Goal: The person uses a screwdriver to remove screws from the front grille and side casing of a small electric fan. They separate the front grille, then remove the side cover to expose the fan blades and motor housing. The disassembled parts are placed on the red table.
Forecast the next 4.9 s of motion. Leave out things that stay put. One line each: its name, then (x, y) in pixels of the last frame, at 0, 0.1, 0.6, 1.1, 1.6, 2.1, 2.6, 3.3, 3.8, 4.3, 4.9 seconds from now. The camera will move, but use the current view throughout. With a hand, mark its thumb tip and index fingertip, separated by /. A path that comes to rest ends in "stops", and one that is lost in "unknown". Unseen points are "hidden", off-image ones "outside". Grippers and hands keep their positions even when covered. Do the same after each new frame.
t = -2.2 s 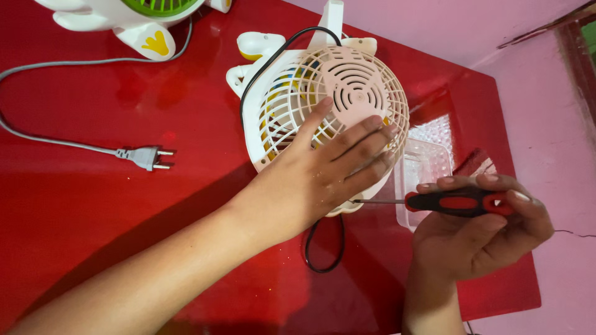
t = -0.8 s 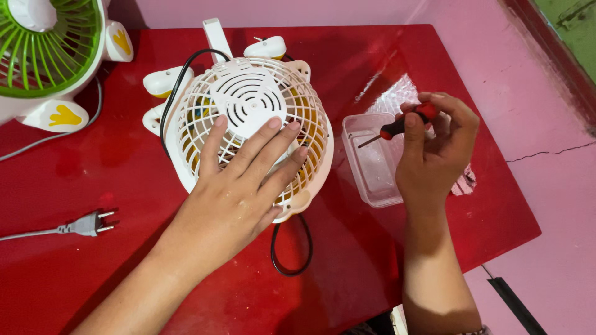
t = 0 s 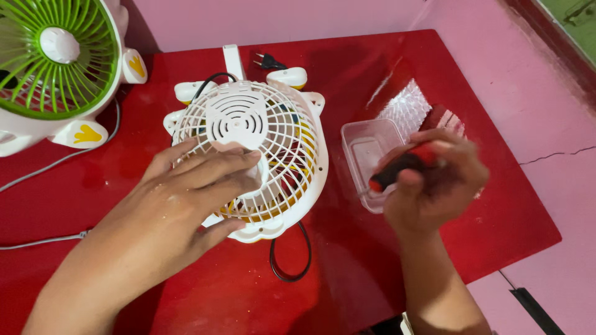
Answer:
white fan with yellow grille and black cord: (250, 154) (249, 153) (254, 192) (256, 199) (258, 201) (258, 194) (262, 182) (264, 173) (266, 175) (268, 169) (268, 170)
red and black screwdriver: (396, 171) (378, 175) (362, 189) (351, 242) (366, 274) (323, 284) (320, 250) (318, 227) (319, 230) (311, 227) (319, 217)
left hand: (243, 224)/(257, 184) (253, 220)/(265, 178) (260, 213)/(237, 179) (288, 275)/(295, 174) (286, 284)/(298, 181) (283, 267)/(297, 167) (287, 235)/(297, 150) (290, 222)/(299, 140) (291, 223)/(299, 140) (289, 213)/(296, 136) (291, 214)/(300, 138)
right hand: (406, 184)/(439, 149) (376, 183)/(411, 150) (369, 200)/(382, 150) (371, 238)/(362, 211) (387, 290)/(387, 242) (333, 317)/(343, 284) (314, 271)/(335, 247) (351, 262)/(304, 240) (318, 268)/(308, 244) (341, 249)/(298, 252) (323, 234)/(319, 214)

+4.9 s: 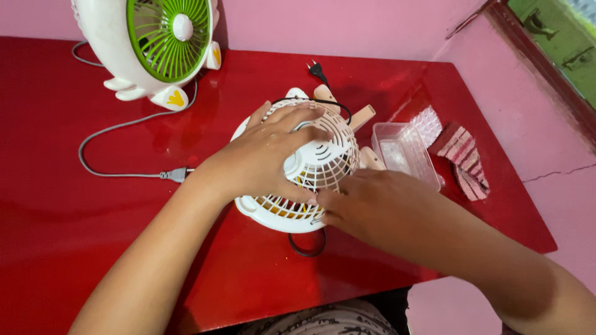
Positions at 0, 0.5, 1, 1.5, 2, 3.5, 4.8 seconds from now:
white fan with yellow grille and black cord: (295, 165) (294, 166) (292, 170) (289, 174) stops
red and black screwdriver: (335, 212) (331, 225) (327, 218) (326, 215) (345, 223) (327, 222) (327, 226)
left hand: (311, 207)/(327, 140) (310, 211)/(326, 143) (307, 216)/(321, 149) (300, 225)/(318, 154) (300, 221)/(314, 146) (299, 227)/(318, 153) (301, 227)/(318, 153)
right hand: (338, 227)/(335, 210) (327, 251)/(335, 224) (323, 214)/(327, 189) (317, 233)/(319, 210) (343, 236)/(343, 218) (320, 236)/(323, 213) (321, 246)/(317, 212)

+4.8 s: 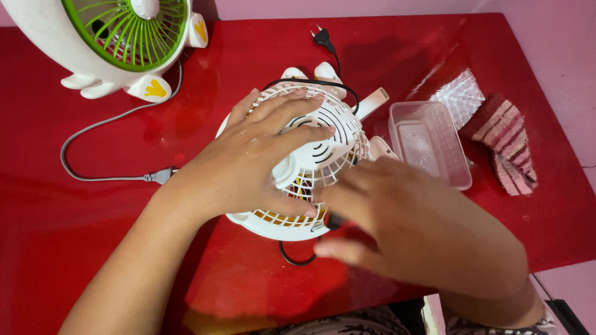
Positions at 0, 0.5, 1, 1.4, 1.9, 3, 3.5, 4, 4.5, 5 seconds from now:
white fan with yellow grille and black cord: (293, 161) (294, 160) (293, 159) (293, 160) (295, 159) (300, 150) (299, 148) (299, 149) (295, 149) (284, 152)
red and black screwdriver: (335, 221) (331, 227) (334, 214) (345, 207) (336, 216) (346, 196) (338, 209) (340, 198) (329, 203) (319, 200)
left hand: (308, 218)/(326, 134) (306, 214)/(327, 133) (308, 215)/(325, 133) (307, 215)/(326, 133) (309, 212)/(328, 132) (314, 194)/(335, 116) (310, 193)/(335, 116) (313, 193)/(332, 116) (308, 197)/(326, 116) (294, 187)/(325, 157)
right hand: (328, 244)/(324, 204) (329, 262)/(322, 215) (339, 224)/(341, 212) (340, 244)/(328, 232) (347, 248)/(342, 237) (363, 235)/(335, 212) (339, 231)/(326, 208) (346, 210)/(332, 190) (323, 228)/(337, 194) (333, 203)/(329, 189)

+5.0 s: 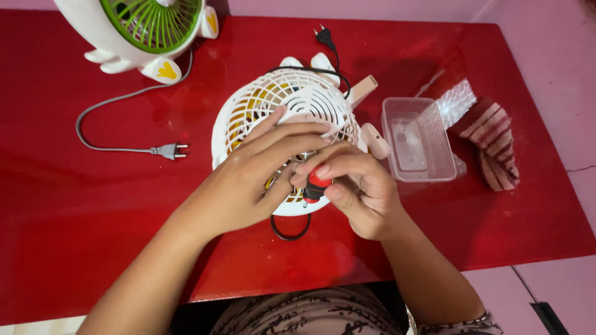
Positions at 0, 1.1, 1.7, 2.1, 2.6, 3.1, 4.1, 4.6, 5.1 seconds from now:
red and black screwdriver: (317, 186) (333, 219) (325, 216) (319, 218) (324, 220) (326, 213) (327, 205) (347, 197) (344, 198)
left hand: (294, 174)/(325, 146) (326, 235)/(324, 158) (322, 234)/(329, 156) (330, 236)/(338, 158) (328, 235)/(333, 155) (325, 231)/(333, 152) (337, 230)/(329, 150) (318, 225)/(335, 149) (310, 210)/(329, 149)
right hand: (330, 190)/(327, 176) (355, 233)/(351, 217) (359, 228)/(345, 222) (348, 235)/(332, 228) (349, 232)/(336, 221) (353, 224)/(340, 213) (343, 220)/(339, 193) (369, 212)/(375, 173) (360, 213)/(366, 177)

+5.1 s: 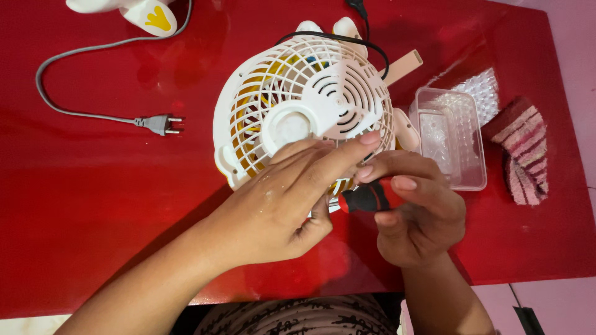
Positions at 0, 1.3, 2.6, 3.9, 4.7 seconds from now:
red and black screwdriver: (368, 197) (368, 198) (366, 196) (348, 194) (346, 191)
left hand: (321, 202)/(363, 139) (324, 202)/(371, 144) (325, 195)/(375, 141) (334, 172)/(347, 97) (328, 171)/(345, 105)
right hand: (384, 216)/(400, 177) (381, 216)/(400, 178) (345, 208)/(379, 182) (339, 224)/(343, 185) (379, 230)/(325, 210)

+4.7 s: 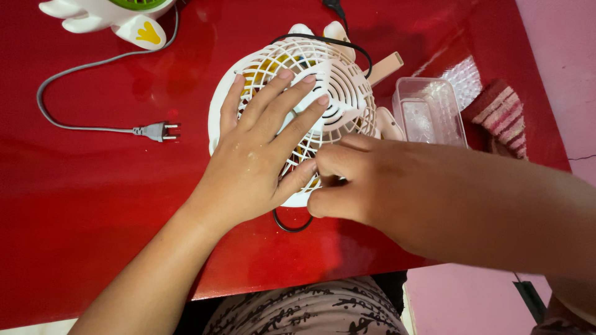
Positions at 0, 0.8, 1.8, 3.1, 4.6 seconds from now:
red and black screwdriver: (331, 181) (339, 182) (335, 176) (346, 185) (333, 179)
right hand: (364, 215)/(312, 201) (337, 210)/(333, 168) (345, 217)/(331, 183) (356, 202)/(350, 166) (344, 200)/(357, 175)

